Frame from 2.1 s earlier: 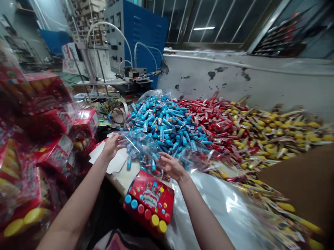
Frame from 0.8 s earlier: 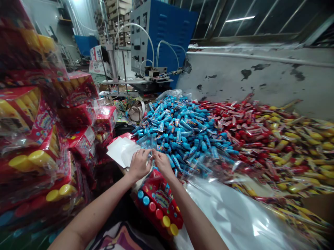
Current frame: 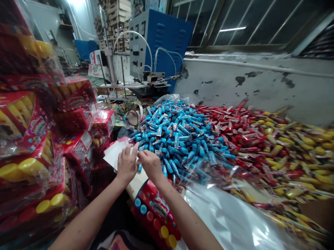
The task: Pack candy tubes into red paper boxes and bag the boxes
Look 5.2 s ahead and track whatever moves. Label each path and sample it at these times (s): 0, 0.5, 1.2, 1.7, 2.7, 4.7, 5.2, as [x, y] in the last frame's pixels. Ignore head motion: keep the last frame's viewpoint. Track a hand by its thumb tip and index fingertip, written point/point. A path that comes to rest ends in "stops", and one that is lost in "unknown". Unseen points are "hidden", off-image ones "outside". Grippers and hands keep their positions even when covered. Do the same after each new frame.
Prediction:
red box filled with candy tubes: [157, 211] [157, 211] [157, 211] [157, 211] [157, 211] [148, 226] [146, 226]
clear plastic bag: [138, 153] [143, 160] [136, 165] [135, 163] [133, 167] [156, 183] [153, 183]
left hand: [136, 158]/[138, 146] [133, 160]/[136, 158] [126, 172]/[128, 168] [126, 174]/[124, 173] [131, 179]/[131, 182] [139, 185]/[139, 190] [137, 196]/[137, 193]
right hand: [140, 156]/[138, 158] [156, 152]/[154, 152] [155, 161]/[157, 161] [155, 159]/[157, 158] [154, 157]/[155, 157] [166, 210]/[163, 210] [164, 211]/[164, 217]

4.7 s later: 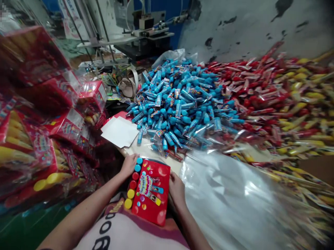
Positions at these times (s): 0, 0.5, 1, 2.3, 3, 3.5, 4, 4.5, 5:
red box filled with candy tubes: [149, 190] [147, 190] [149, 188] [150, 184] [152, 182] [153, 179] [150, 186] [159, 175] [164, 167]
clear plastic bag: [156, 154] [153, 154] [155, 156] [151, 179] [152, 181] [153, 179] [150, 185] [159, 171] [166, 165]
left hand: [139, 158]/[140, 161] [137, 167]/[138, 164] [138, 163]/[140, 163] [124, 199]/[127, 197] [137, 172]/[138, 175] [136, 173]/[137, 177] [130, 197]/[126, 202] [138, 146]/[132, 156] [148, 141]/[144, 148]
right hand: [166, 175]/[164, 175] [164, 176]/[164, 181] [167, 181]/[167, 181] [170, 224]/[167, 218] [170, 199]/[168, 187] [172, 189]/[169, 186] [167, 213]/[162, 215] [205, 179]/[198, 185] [202, 173]/[202, 185]

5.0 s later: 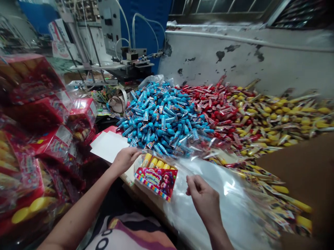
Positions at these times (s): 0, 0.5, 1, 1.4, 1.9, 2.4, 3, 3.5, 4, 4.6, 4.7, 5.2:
clear plastic bag: [158, 174] [157, 170] [144, 169] [147, 171] [153, 166] [153, 166] [151, 167] [156, 169] [156, 174] stops
left hand: [141, 153]/[137, 160] [140, 147]/[141, 152] [138, 147]/[143, 147] [137, 147]/[142, 149] [134, 143]/[137, 145] [135, 146]/[138, 147] [136, 160]/[136, 147] [152, 177]/[150, 179] [151, 171]/[149, 174] [157, 181]/[165, 162] [157, 181]/[165, 162] [155, 190]/[163, 162]
right hand: [188, 177]/[189, 189] [188, 157]/[188, 160] [141, 147]/[138, 142] [138, 146]/[139, 149] unknown

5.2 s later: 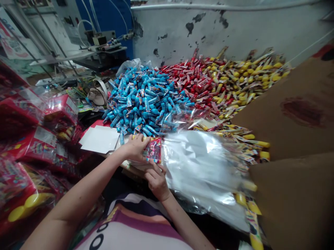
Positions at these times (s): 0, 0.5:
right hand: [150, 173]/[145, 177] [161, 156]/[166, 155]

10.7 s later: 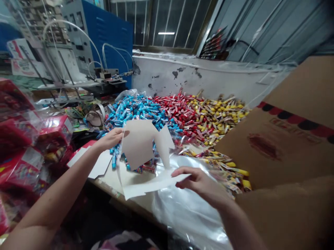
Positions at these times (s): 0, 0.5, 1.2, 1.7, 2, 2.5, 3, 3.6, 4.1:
empty red folding box with white interior: [146, 158] [139, 176] [141, 172] [141, 170] [140, 174] [139, 176] [139, 176] [136, 175] [134, 174]
right hand: [177, 180]/[171, 179] [147, 181]/[146, 186] [150, 179]/[153, 192] [168, 180]/[165, 185] [151, 175]/[154, 169] [155, 184]/[154, 170] [148, 176]/[151, 166] [146, 179]/[138, 176] [141, 182]/[139, 173]

